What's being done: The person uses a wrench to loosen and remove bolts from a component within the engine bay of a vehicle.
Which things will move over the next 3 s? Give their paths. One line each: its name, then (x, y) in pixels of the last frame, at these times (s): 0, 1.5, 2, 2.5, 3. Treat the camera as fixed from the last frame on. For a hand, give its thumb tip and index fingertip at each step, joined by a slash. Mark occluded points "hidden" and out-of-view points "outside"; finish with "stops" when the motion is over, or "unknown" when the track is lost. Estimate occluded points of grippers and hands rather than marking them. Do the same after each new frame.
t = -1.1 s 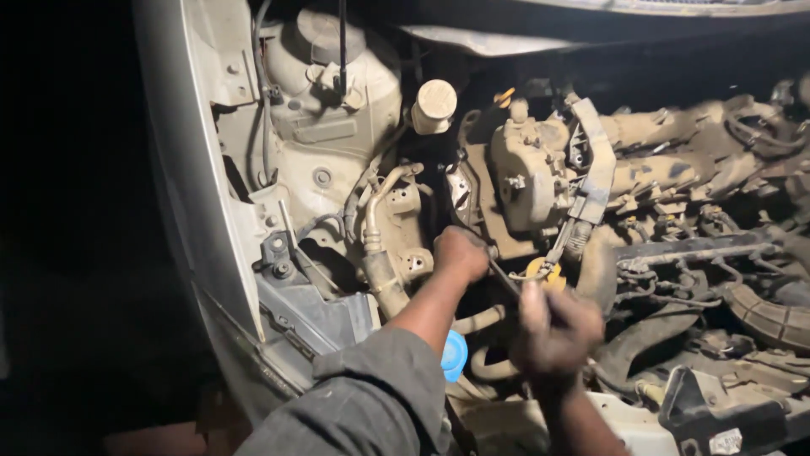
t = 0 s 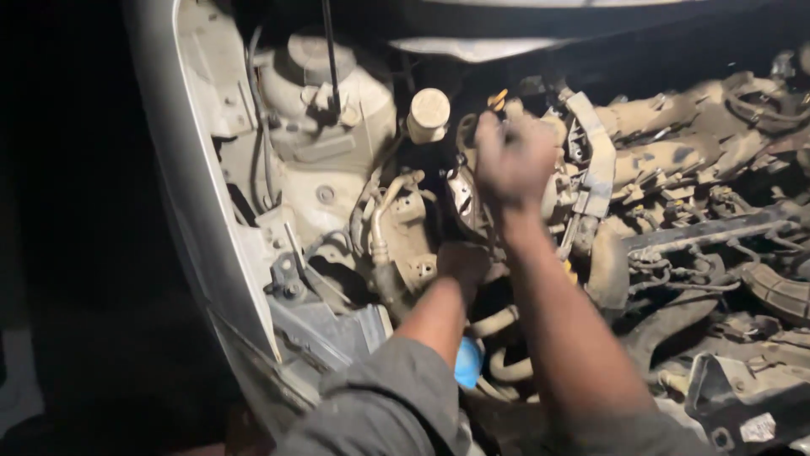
long metal wrench: (487, 203) (507, 316) (516, 253) (477, 191) (524, 299)
right hand: (481, 148)/(492, 166) (498, 395)/(500, 361) (519, 260)/(521, 234) (477, 161)/(480, 154) (540, 349)/(546, 326)

